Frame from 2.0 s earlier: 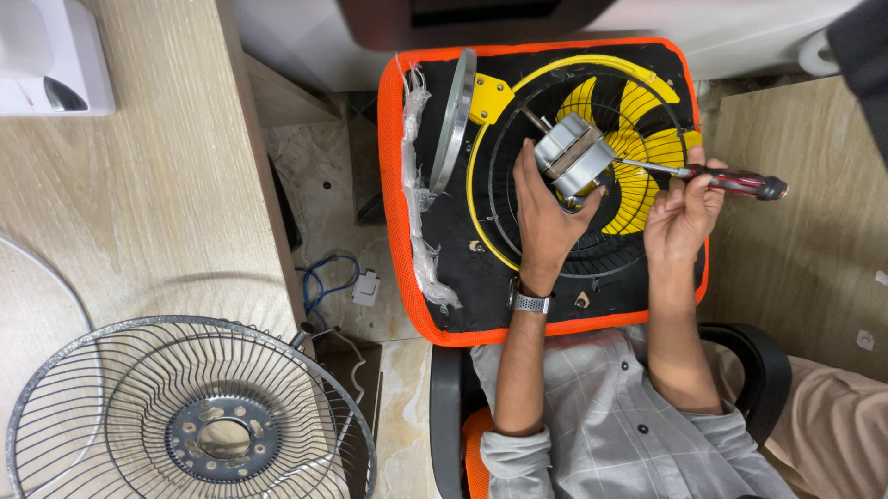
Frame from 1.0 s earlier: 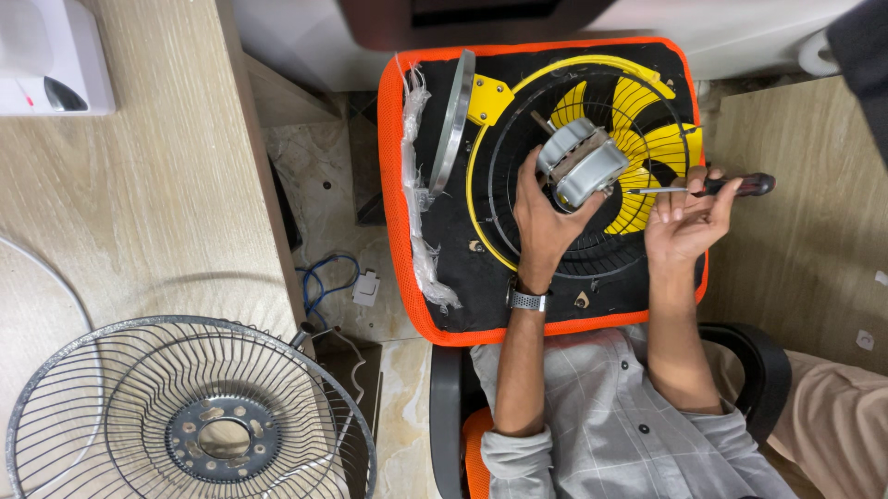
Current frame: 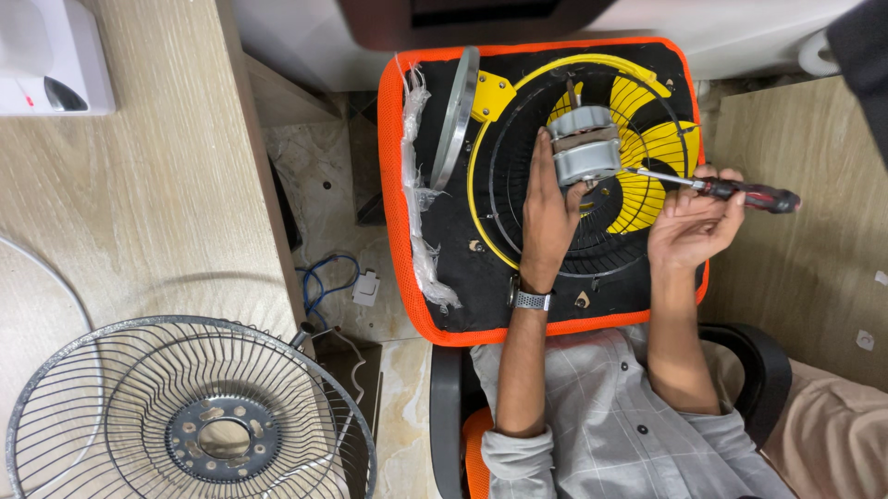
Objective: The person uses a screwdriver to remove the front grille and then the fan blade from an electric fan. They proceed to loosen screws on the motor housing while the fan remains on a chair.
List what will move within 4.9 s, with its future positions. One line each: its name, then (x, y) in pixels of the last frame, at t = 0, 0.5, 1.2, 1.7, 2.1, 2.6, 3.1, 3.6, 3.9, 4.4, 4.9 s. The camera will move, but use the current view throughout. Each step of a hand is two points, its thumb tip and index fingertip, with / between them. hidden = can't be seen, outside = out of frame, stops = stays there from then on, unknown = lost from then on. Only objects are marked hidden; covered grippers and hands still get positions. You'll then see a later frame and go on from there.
red and black screwdriver: (716, 189) (671, 220) (660, 232) (656, 231) (661, 227) (667, 219) (681, 208) (666, 211) stops
left hand: (585, 185)/(543, 133) (593, 181)/(544, 132) (608, 185)/(582, 132) (608, 185)/(582, 133) (601, 181)/(585, 140) (626, 191)/(635, 155) (599, 172)/(567, 126) (600, 173)/(563, 132) (592, 175)/(574, 136) stops
right hand: (744, 196)/(727, 174) (662, 229)/(697, 220) (646, 233)/(680, 234) (643, 229)/(679, 233) (646, 229)/(687, 234) (647, 226)/(692, 226) (701, 238)/(724, 217) (665, 227)/(678, 211) (673, 230)/(676, 213) (662, 232)/(673, 212) (660, 232)/(675, 219)

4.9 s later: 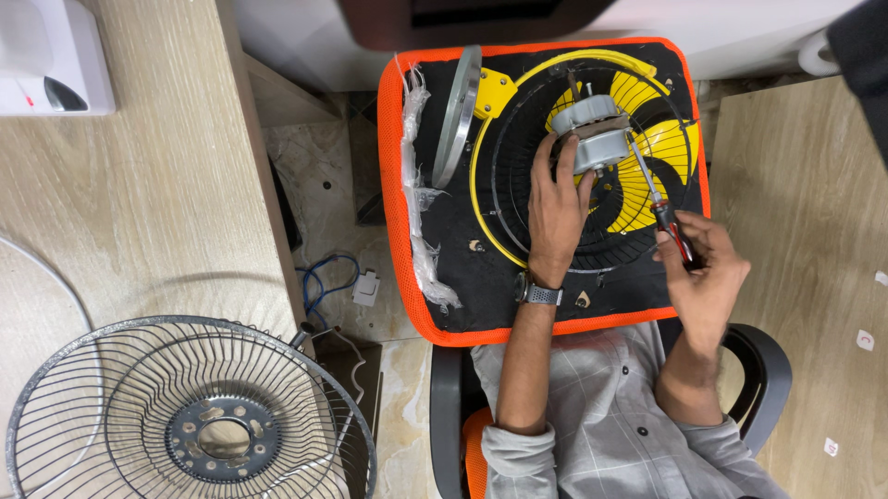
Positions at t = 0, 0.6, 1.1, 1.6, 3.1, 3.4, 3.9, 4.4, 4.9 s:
red and black screwdriver: (665, 215) (671, 214) (671, 213) (688, 203) stops
right hand: (662, 235)/(678, 221) (675, 237)/(693, 226) (691, 248)/(698, 229) (718, 237)/(739, 239) (706, 231)/(748, 236) (738, 233)/(744, 231) (740, 230)/(749, 224) (729, 231)/(758, 224) (740, 227)/(746, 221)

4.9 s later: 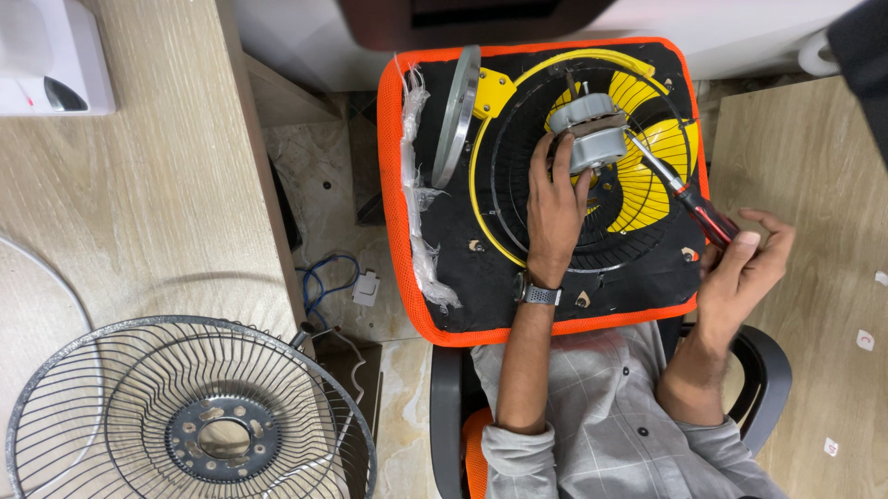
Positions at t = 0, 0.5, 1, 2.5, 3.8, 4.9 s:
right hand: (741, 227)/(747, 221) (743, 223)/(745, 225) (745, 230)/(764, 223) (742, 230)/(759, 221) (727, 231)/(763, 223) (736, 227)/(773, 217)

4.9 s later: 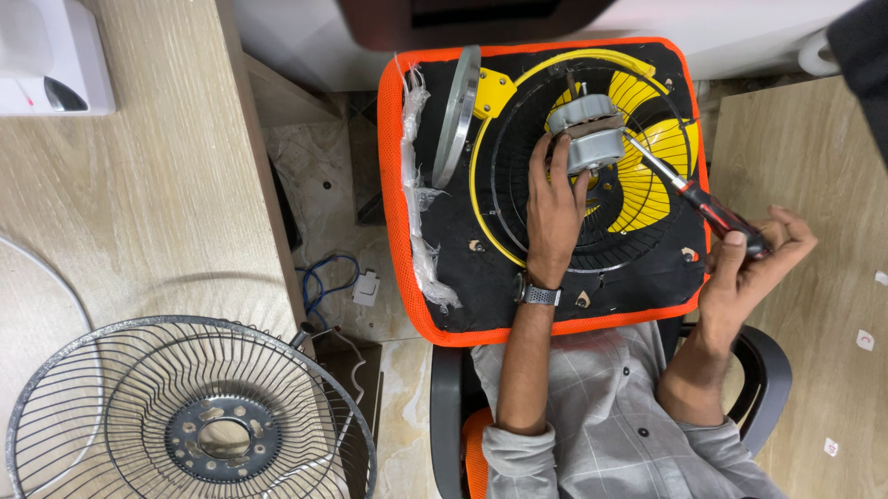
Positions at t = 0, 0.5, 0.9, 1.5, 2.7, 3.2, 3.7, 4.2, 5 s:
right hand: (735, 227)/(771, 217) (719, 230)/(771, 223) (744, 228)/(762, 224) (742, 226)/(750, 219) (739, 226)/(757, 218) (733, 232)/(770, 226) (734, 228)/(752, 223) (739, 229)/(759, 222) (722, 233)/(763, 224)

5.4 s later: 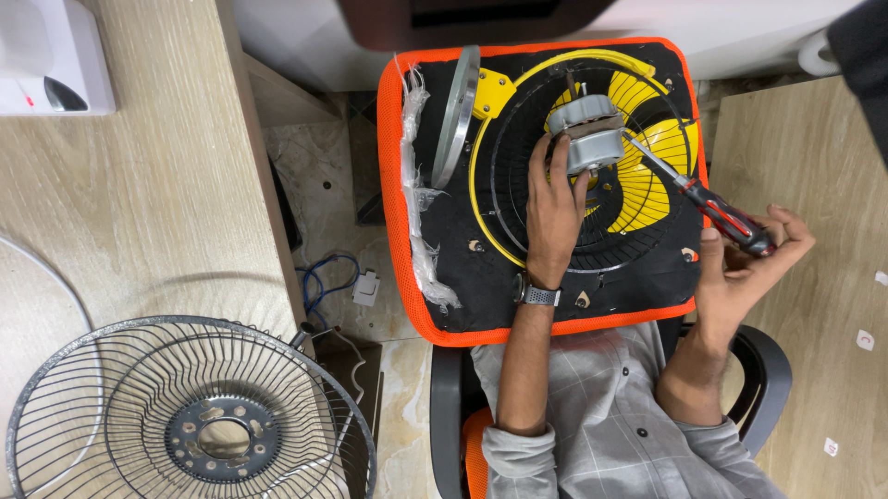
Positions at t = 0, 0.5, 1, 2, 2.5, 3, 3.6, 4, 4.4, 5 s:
red and black screwdriver: (701, 195) (696, 198) (698, 197) (678, 200) (694, 197) stops
left hand: (591, 174)/(564, 137) (589, 174)/(564, 137) (590, 174)/(565, 137) (576, 174)/(550, 145) (599, 201)/(600, 189) (621, 205)/(622, 192) (551, 176)/(562, 207) (552, 185)/(556, 203) (553, 193)/(562, 210) (549, 187)/(553, 186)
right hand: (719, 233)/(766, 225) (734, 227)/(752, 216) (735, 224)/(755, 217) (716, 224)/(724, 223) (753, 219)/(752, 217) (755, 216)/(758, 213) (743, 214)/(746, 215) stops

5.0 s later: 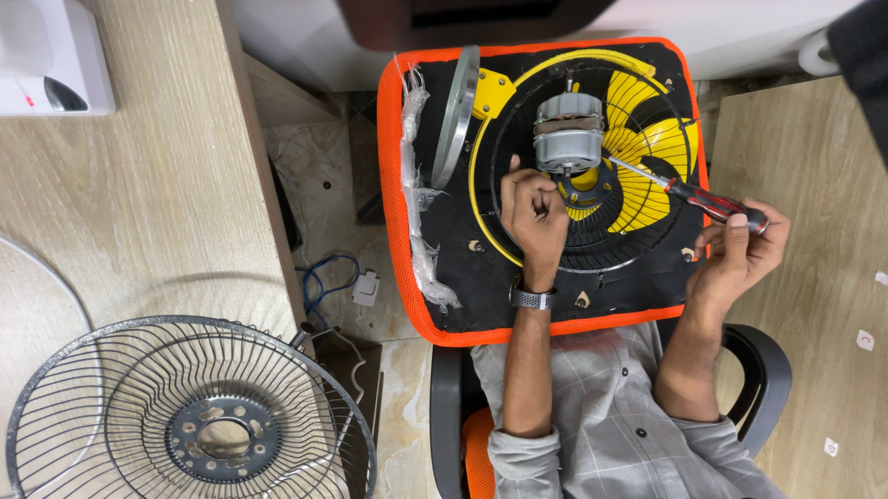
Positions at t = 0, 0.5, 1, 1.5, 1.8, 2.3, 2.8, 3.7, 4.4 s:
red and black screwdriver: (691, 194) (683, 207) (692, 202) (703, 193) (722, 205) (694, 216) (665, 222) (694, 201) (703, 196)
silver fan motor: (568, 132) (568, 132) (569, 132) (572, 132) (574, 132) (579, 131) (584, 130) stops
left hand: (548, 186)/(552, 185) (532, 204)/(543, 201) (589, 178)/(535, 132) (585, 174)/(538, 134) (587, 174)/(542, 131) (576, 173)/(551, 132) (580, 173)/(540, 130) (585, 173)/(549, 131) (590, 176)/(549, 130)
right hand: (741, 211)/(745, 212) (760, 216)/(741, 221) (761, 214)/(745, 217) (755, 216)/(746, 208) (760, 230)/(769, 223) (727, 249)/(745, 237) (680, 268)/(710, 246) (734, 242)/(744, 223) (746, 228)/(743, 209)

